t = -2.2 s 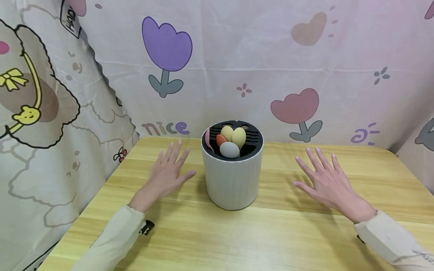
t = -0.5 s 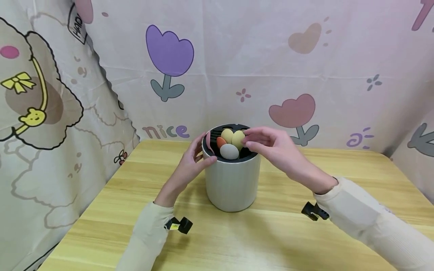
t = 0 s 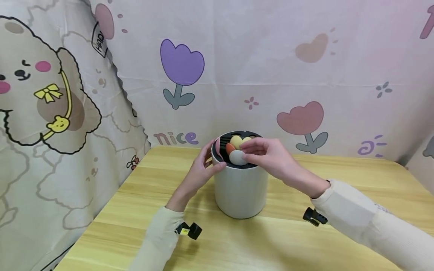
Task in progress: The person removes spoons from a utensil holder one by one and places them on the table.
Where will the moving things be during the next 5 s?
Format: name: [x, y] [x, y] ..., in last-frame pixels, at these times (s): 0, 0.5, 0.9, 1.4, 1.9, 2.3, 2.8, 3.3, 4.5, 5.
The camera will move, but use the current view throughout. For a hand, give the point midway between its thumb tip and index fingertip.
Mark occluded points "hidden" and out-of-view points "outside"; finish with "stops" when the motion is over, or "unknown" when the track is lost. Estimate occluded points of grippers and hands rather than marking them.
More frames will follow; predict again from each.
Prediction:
white long-handled spoon: [237, 157] [239, 153] [244, 137] [255, 121] [275, 93] [292, 96] [291, 111] [293, 127] [287, 166] [281, 177]
right hand: [237, 154] [239, 154] [245, 136] [255, 122] [280, 94] [296, 94] [292, 105] [288, 128] [284, 167] [278, 179]

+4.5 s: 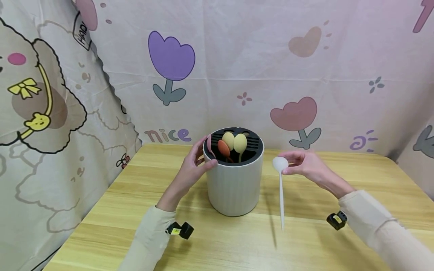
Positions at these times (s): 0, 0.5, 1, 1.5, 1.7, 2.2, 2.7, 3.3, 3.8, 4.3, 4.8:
white long-handled spoon: [280, 164] [275, 176] [271, 180] [271, 182] stops
right hand: [277, 165] [272, 177] [268, 180] [267, 184] [267, 184] [267, 183] [266, 182] [268, 183] [270, 159] [266, 141] [249, 128]

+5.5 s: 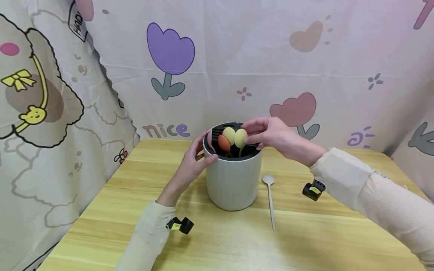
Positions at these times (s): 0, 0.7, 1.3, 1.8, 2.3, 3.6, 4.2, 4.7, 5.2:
yellow long-handled spoon: [241, 139] [243, 139] [246, 131] [248, 122] [254, 104] [269, 118] [278, 137] [281, 156] [283, 169]
right hand: [239, 135] [243, 139] [246, 131] [247, 121] [253, 102] [268, 113] [276, 137] [278, 157] [281, 170]

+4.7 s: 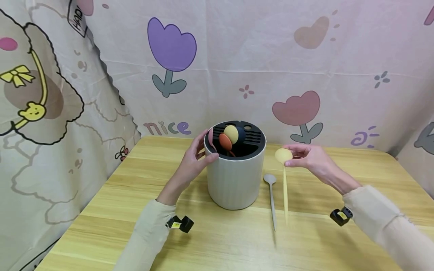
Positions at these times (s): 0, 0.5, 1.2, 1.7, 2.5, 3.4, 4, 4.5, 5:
yellow long-handled spoon: [283, 156] [286, 169] [285, 180] [285, 179] stops
right hand: [281, 157] [284, 169] [282, 182] [281, 181] [282, 181] [287, 148] [267, 132] [251, 128] [236, 134]

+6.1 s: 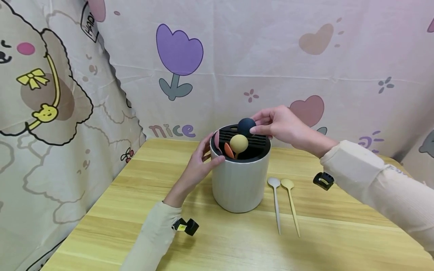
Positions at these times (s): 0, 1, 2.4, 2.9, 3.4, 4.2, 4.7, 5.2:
navy blue long-handled spoon: [247, 127] [260, 97] [283, 137] [286, 155] [293, 168] [302, 181] stops
right hand: [247, 127] [261, 92] [283, 136] [285, 156] [292, 169] [301, 182] stops

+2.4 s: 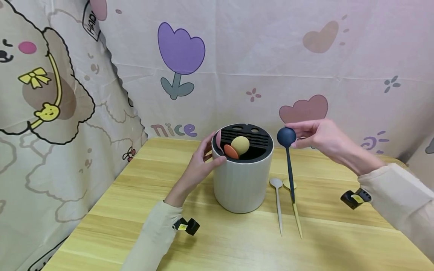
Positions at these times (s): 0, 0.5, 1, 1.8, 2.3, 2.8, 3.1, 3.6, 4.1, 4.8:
navy blue long-handled spoon: [286, 137] [289, 156] [297, 169] [306, 182] [306, 184] stops
right hand: [286, 136] [287, 157] [295, 170] [303, 182] [303, 185] [303, 185] [304, 184] [302, 156] [280, 142] [247, 134]

